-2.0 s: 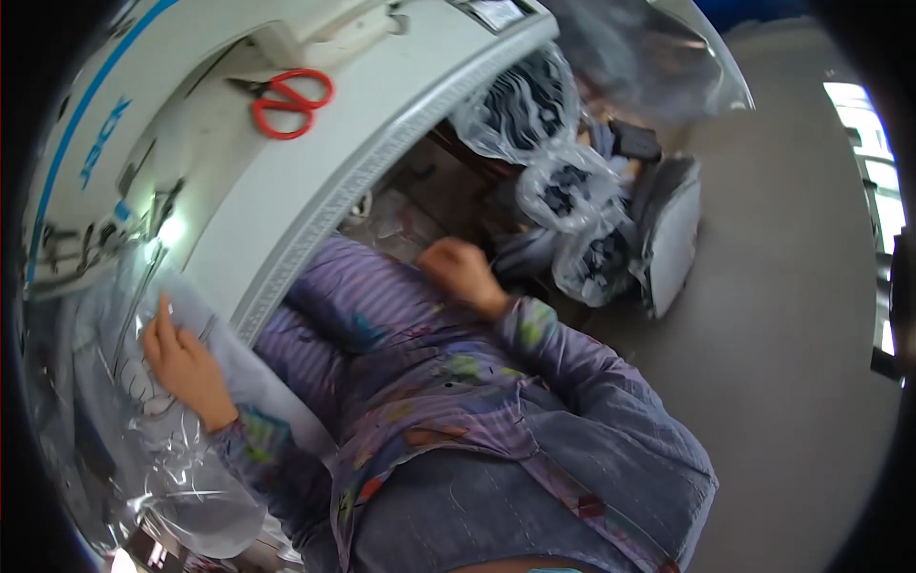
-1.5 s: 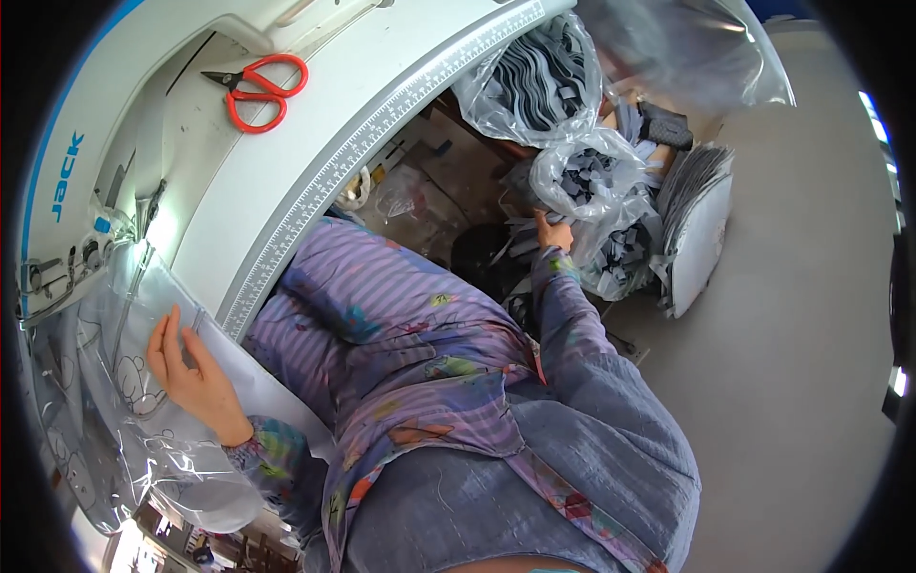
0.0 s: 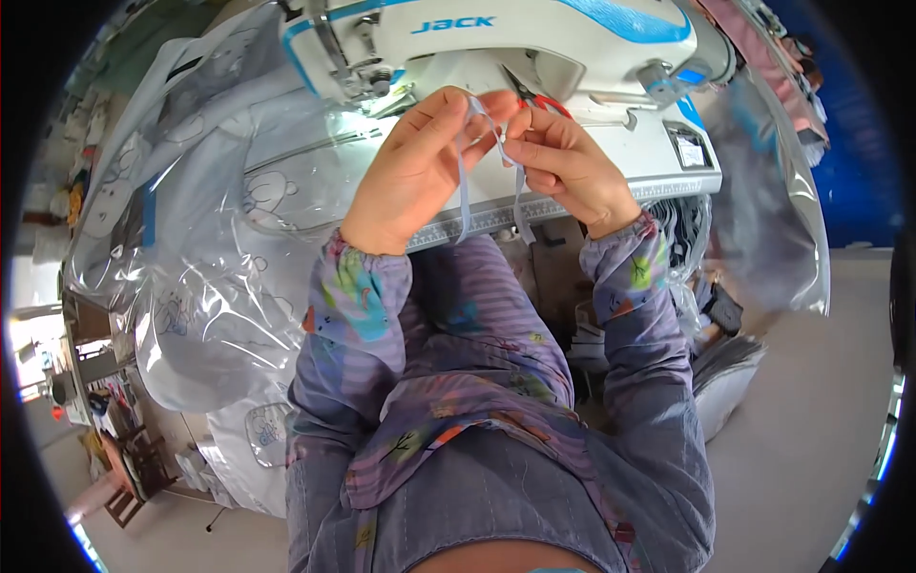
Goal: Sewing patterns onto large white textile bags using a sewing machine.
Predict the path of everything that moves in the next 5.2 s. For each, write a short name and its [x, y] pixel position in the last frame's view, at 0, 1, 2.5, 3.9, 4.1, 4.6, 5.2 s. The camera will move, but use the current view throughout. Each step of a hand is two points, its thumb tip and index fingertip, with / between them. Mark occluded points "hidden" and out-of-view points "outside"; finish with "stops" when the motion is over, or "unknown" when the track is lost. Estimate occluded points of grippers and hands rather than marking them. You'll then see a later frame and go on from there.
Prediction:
thin gray fabric strip: [484, 126] hidden [392, 162] [384, 137] [390, 131] hidden hidden
left hand: [453, 92]/[472, 106] [357, 142]/[356, 136] [389, 189]/[380, 176] [378, 174]/[377, 165] [377, 167]/[378, 158] [376, 165]/[377, 154] [375, 307]/[369, 277]
right hand: [510, 149]/[510, 140] [299, 200]/[306, 190] [389, 137]/[396, 147] [396, 140]/[387, 133] [408, 133]/[401, 129] [416, 94]/[421, 83] [382, 328]/[364, 290]

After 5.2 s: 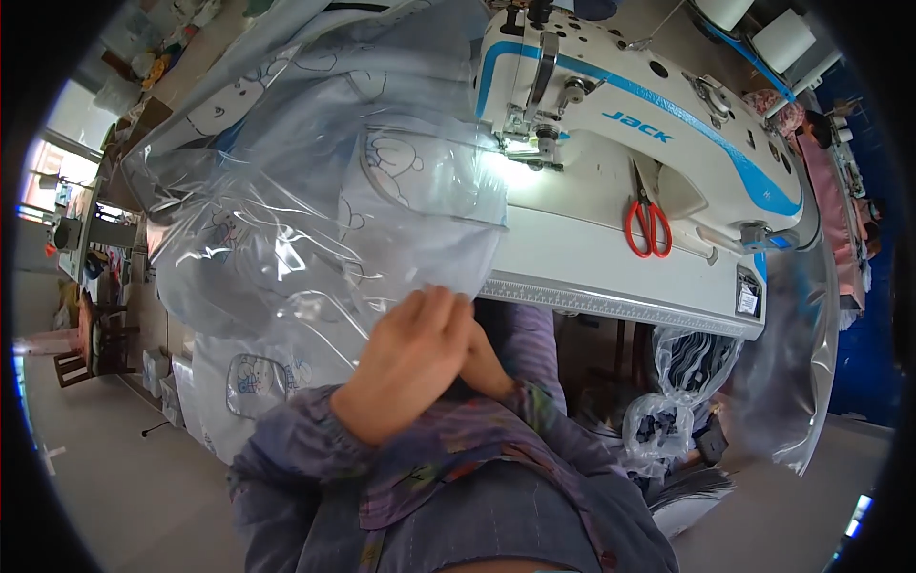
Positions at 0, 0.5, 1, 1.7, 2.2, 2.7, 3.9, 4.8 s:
large white printed textile bag with clear plastic layer: [315, 215] [323, 217] [316, 212] [314, 215] [295, 225] [305, 210] stops
left hand: [447, 338]/[455, 310] [454, 332]/[470, 290] [455, 287]/[464, 252] [460, 255]/[468, 217] [427, 269]/[436, 234] [445, 317]/[461, 268] [473, 265]/[482, 222] [474, 281]/[480, 247]
right hand: [425, 349]/[425, 309] [449, 369]/[451, 315] [446, 367]/[454, 297] [467, 353]/[468, 291] [423, 354]/[412, 327] [446, 382]/[443, 345] [449, 345]/[465, 287] [448, 350]/[464, 292]

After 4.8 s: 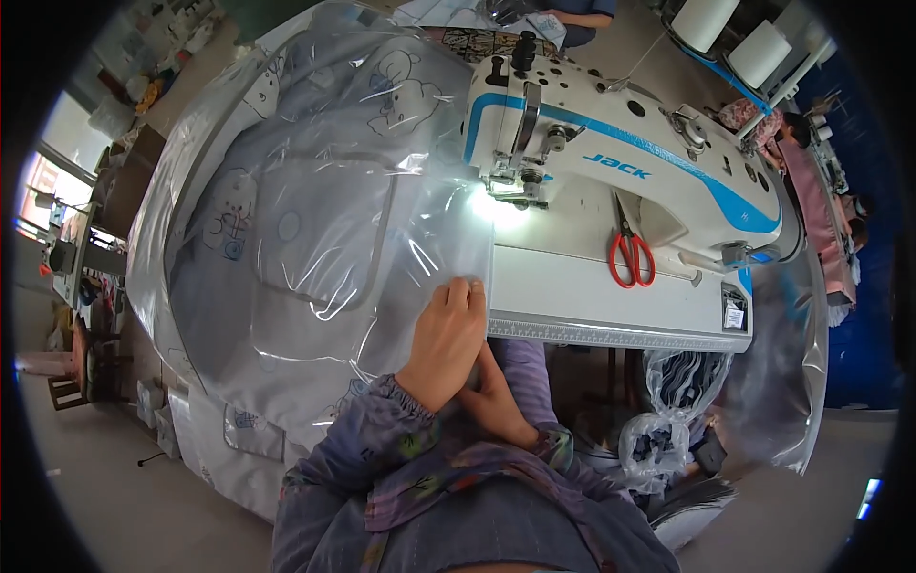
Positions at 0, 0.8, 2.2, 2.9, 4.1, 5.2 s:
large white printed textile bag with clear plastic layer: [308, 251] [327, 210] [292, 232] [320, 274] [315, 245] [301, 254]
left hand: [469, 317]/[473, 285] [380, 197]/[399, 184] [457, 253]/[465, 235] [472, 338]/[485, 306] [474, 300]/[479, 259] [463, 221]/[471, 218]
right hand: [445, 383]/[459, 328] [412, 376]/[417, 320] [401, 333]/[388, 311] [497, 268]/[498, 260] [450, 365]/[459, 312] [797, 244]/[808, 233]

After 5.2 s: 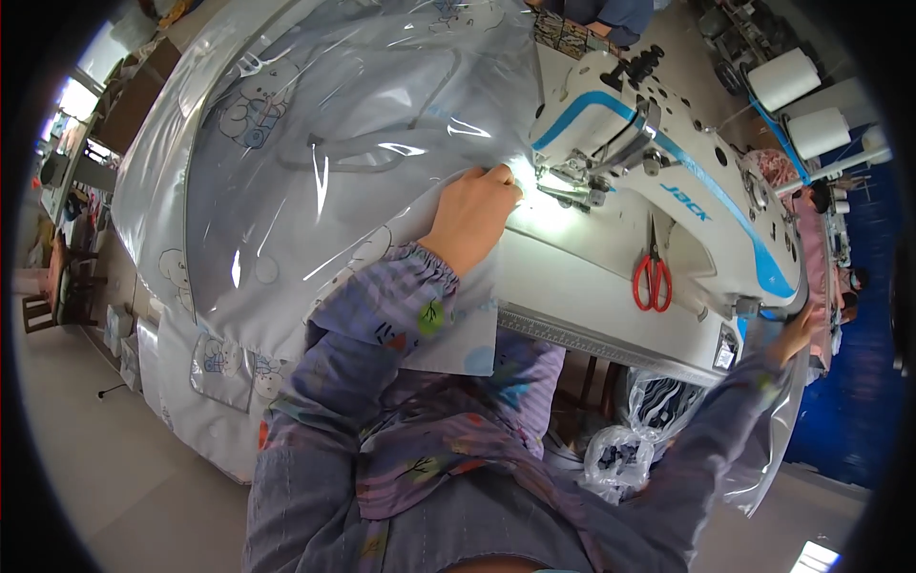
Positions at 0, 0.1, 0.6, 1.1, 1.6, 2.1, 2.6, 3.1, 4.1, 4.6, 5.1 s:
large white printed textile bag with clear plastic layer: [315, 201] [327, 188] [314, 183] [317, 169] [322, 195] [321, 194] [340, 189] [349, 188] [345, 203] [343, 205] [343, 191]
red-handled scissors: [651, 271] [651, 271] [649, 268] [522, 211] [608, 282] [650, 282] stops
left hand: [502, 202]/[509, 201] [513, 191]/[521, 192] [492, 174]/[504, 168] [471, 191]/[491, 176] [409, 286]/[431, 269] [482, 232]/[496, 219] [515, 196]/[523, 177] [521, 216]/[523, 199] [504, 256]/[518, 236] [515, 266]/[529, 235] [523, 234]/[532, 210]
right hand: [796, 306]/[808, 299] [776, 334]/[771, 327] [652, 283]/[667, 254] [544, 190]/[513, 206] [620, 282]/[627, 260] [473, 233]/[492, 208] [519, 226]/[530, 204] [528, 244]/[538, 218] [467, 366]/[497, 314] [465, 380]/[484, 328] [476, 346]/[500, 291]

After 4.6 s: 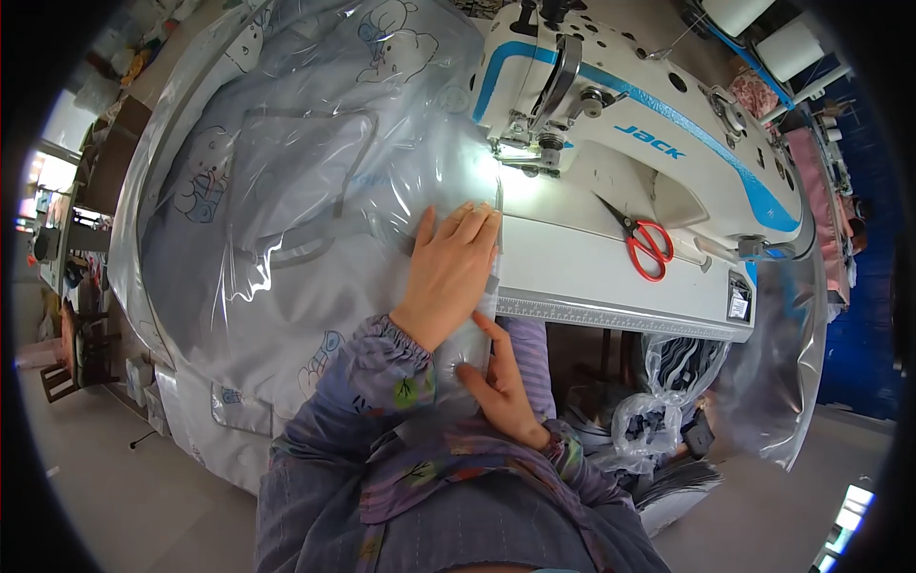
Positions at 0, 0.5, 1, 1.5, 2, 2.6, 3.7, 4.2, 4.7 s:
large white printed textile bag with clear plastic layer: [308, 222] [305, 209] [316, 201] [309, 198] [303, 212] [336, 170] [328, 149] [317, 147] [308, 165]
left hand: [490, 248]/[498, 213] [494, 214]/[497, 187] [274, 188]/[259, 175] [292, 123]/[293, 111] [194, 340]/[204, 320] [170, 309]/[144, 317] [453, 274]/[459, 228] [439, 242]/[443, 233] [439, 242]/[452, 227]
right hand: [461, 372]/[472, 316] [465, 336]/[481, 276] [451, 312]/[464, 252] [435, 305]/[456, 247] [474, 313]/[485, 256] [430, 302]/[461, 245] [478, 238]/[487, 236] [470, 239]/[478, 234] [466, 227]/[483, 218]

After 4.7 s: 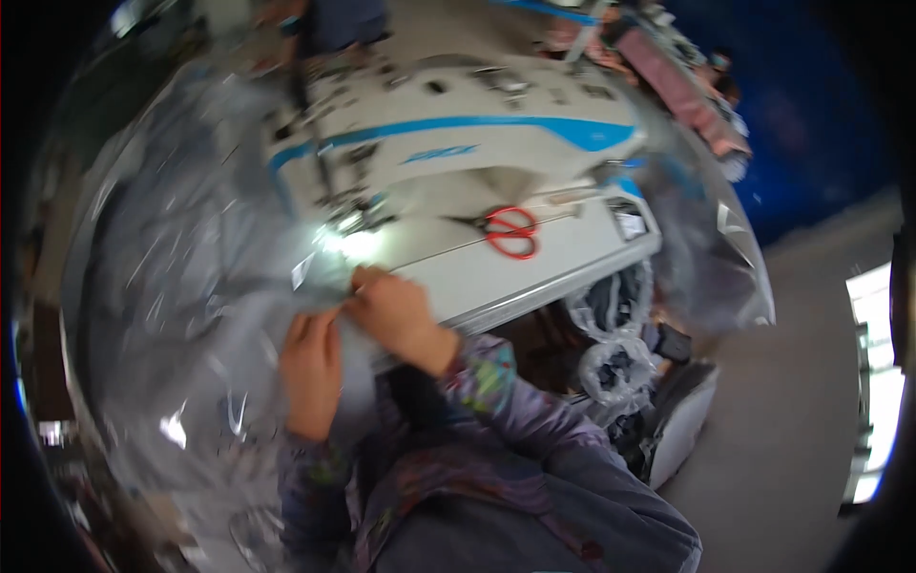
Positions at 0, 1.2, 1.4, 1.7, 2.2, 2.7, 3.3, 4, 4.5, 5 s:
large white printed textile bag with clear plastic layer: [200, 315] [205, 324] [189, 306] [200, 281] [200, 272] [196, 270] [195, 279] [211, 336] [214, 339] [211, 328]
left hand: [332, 329]/[335, 311] [351, 316]/[355, 296] [326, 331]/[330, 306] [335, 310]/[337, 284] [332, 308]/[335, 284] [333, 316]/[337, 293] [328, 317]/[332, 290] [349, 315]/[346, 292] [365, 307]/[356, 283] [361, 282]/[354, 258]
right hand: [351, 302]/[361, 286] [377, 280]/[369, 268] [356, 323]/[347, 301] [353, 328]/[348, 297] [351, 321]/[350, 289] [362, 325]/[353, 293] [365, 324]/[353, 295] [401, 394]/[385, 357] [406, 411]/[386, 363] [384, 389]/[373, 340]

